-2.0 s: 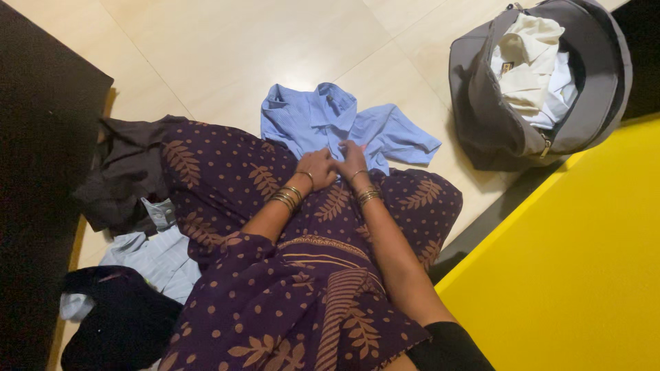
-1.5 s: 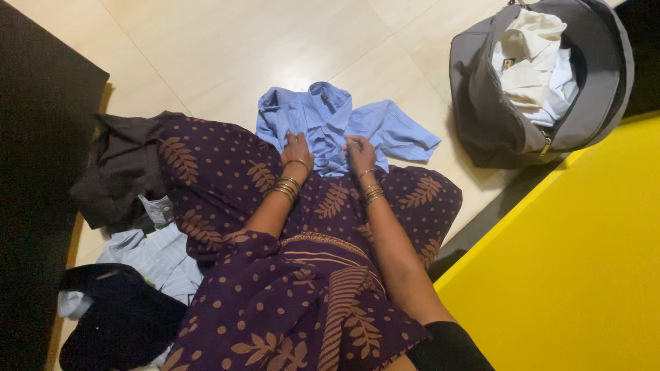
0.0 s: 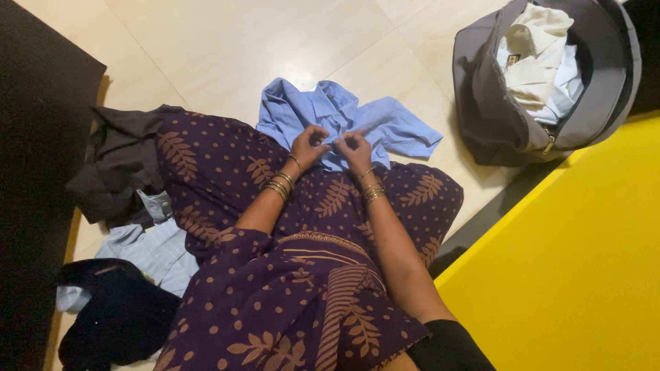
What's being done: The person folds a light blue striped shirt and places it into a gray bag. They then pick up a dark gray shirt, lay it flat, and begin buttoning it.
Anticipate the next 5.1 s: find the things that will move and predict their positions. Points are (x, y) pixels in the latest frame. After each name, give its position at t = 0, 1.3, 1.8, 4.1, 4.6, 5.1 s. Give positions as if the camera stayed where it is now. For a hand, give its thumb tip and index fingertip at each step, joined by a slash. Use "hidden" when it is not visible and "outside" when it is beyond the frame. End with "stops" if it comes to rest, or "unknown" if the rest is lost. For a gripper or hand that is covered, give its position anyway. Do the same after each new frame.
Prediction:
left hand: (331, 147)/(327, 134) (327, 150)/(323, 147) (323, 144)/(322, 142) unknown
right hand: (337, 141)/(341, 137) (331, 145)/(332, 141) (329, 146)/(330, 144) (332, 144)/(335, 143) (323, 150)/(327, 147) (316, 167)/(322, 165)

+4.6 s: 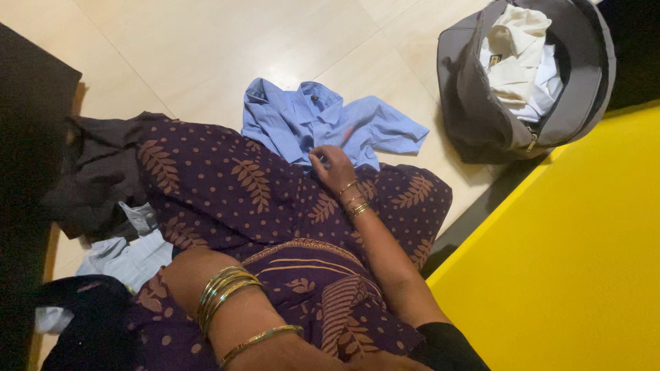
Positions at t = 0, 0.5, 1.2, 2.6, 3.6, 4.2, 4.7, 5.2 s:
light blue striped shirt: (326, 127) (324, 126) (325, 118) (317, 77) (328, 94) (305, 94) (307, 100) (292, 113)
right hand: (310, 157)/(314, 153) (304, 174)/(309, 171) (311, 170)/(325, 171) (373, 125)/(377, 127) (427, 128)/(438, 124) (409, 135)/(415, 122) (430, 147)/(434, 142) (524, 187)/(524, 180)

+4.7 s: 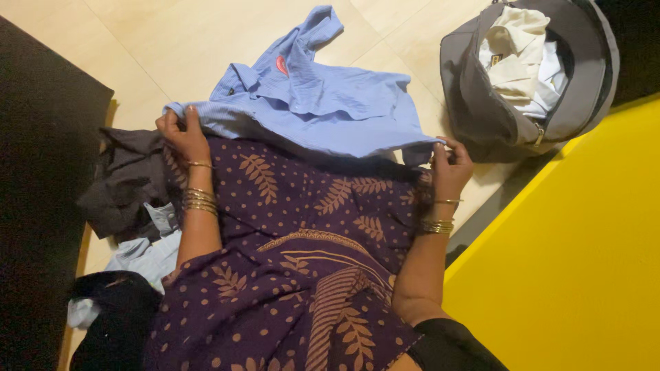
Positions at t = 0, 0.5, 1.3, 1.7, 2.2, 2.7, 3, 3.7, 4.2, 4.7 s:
light blue striped shirt: (315, 103) (296, 118) (336, 25) (342, 42) (334, 48) (331, 46) (323, 44) (320, 59) (318, 55) (306, 45)
left hand: (188, 108)/(184, 109) (51, 100)/(37, 95) outside (297, 131)/(290, 112) (268, 135)/(253, 127) (257, 89)/(251, 85) (214, 83)/(207, 73) (248, 112)/(246, 96) (265, 142)/(253, 135) (275, 122)/(273, 115)
right hand: (438, 144)/(441, 139) (530, 180)/(529, 174) (458, 39)/(503, 5) (375, 123)/(383, 112) (373, 133)/(386, 111) (372, 137)/(380, 116) (371, 140)/(375, 127) (374, 139)/(385, 136) (374, 135)/(387, 124) (383, 117)/(397, 109)

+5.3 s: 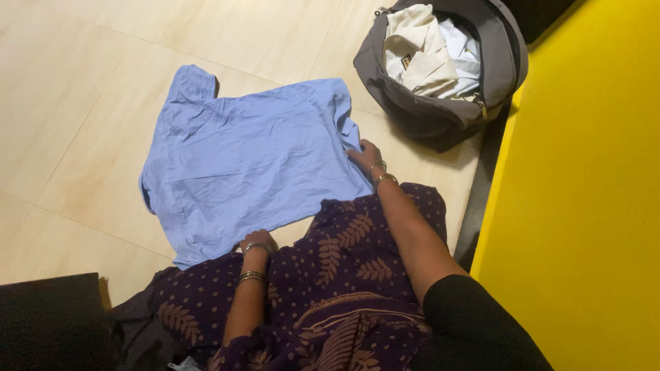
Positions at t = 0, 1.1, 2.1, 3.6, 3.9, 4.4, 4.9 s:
light blue striped shirt: (256, 163) (260, 160) (262, 156) (267, 157) (270, 157) (265, 161) (277, 158)
left hand: (270, 243)/(263, 238) (276, 240)/(268, 236) (278, 239)/(271, 237) (281, 237)/(275, 234) (284, 233)/(275, 224) (284, 233)/(280, 219) (282, 238)/(269, 213)
right hand: (348, 154)/(358, 149) (342, 150)/(341, 134) (361, 134)/(375, 130) (325, 202)/(327, 172) (362, 166)/(381, 144) (343, 189)/(352, 170) (367, 177)/(384, 152)

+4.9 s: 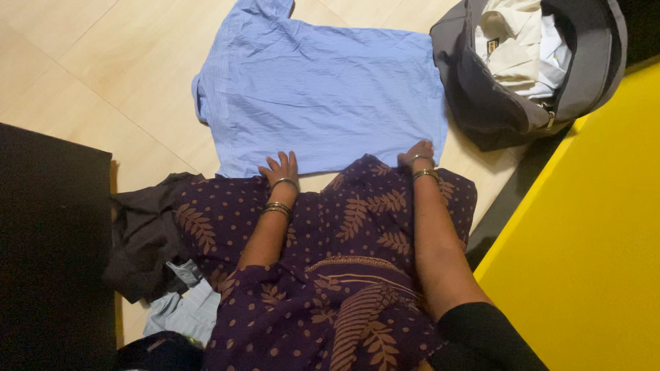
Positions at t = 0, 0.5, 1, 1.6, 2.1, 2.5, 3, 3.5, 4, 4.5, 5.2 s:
left hand: (292, 180)/(290, 151) (293, 168)/(293, 145) (293, 169)/(295, 146) (295, 167)/(298, 147) (293, 168)/(297, 147) (293, 166)/(298, 145) (292, 175)/(280, 138) (254, 177)/(238, 174) (248, 155)/(243, 153) (244, 147)/(239, 144) (254, 163)/(246, 151)
right hand: (398, 157)/(426, 140) (385, 153)/(409, 131) (315, 142)/(319, 113) (373, 123)/(390, 100) (378, 113)/(393, 91) (431, 146)/(450, 148) (426, 160)/(437, 161) (432, 150)/(440, 144) (430, 147)/(439, 144) (432, 144)/(442, 142) (443, 144)/(447, 132)

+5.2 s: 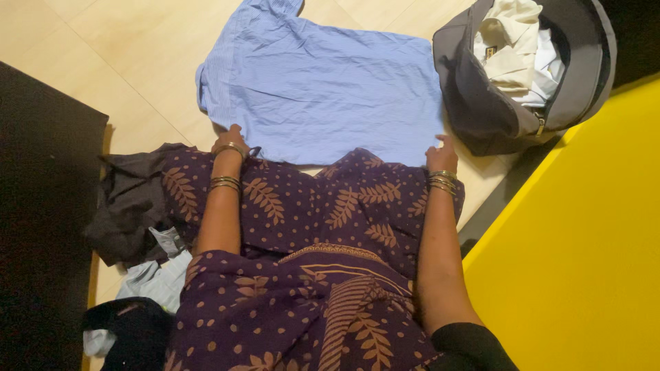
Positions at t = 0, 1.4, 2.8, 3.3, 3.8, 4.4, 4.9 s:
left hand: (244, 144)/(237, 131) (238, 126)/(241, 120) (222, 116)/(219, 108) (238, 131)/(229, 133) (221, 114)/(213, 126) (213, 105)/(201, 113) (212, 86)/(206, 94)
right hand: (433, 149)/(438, 138) (418, 159)/(423, 150) (439, 142)/(441, 136) (435, 145)/(437, 145) (448, 145)/(445, 140) (440, 144)/(444, 144) (428, 134)/(427, 136)

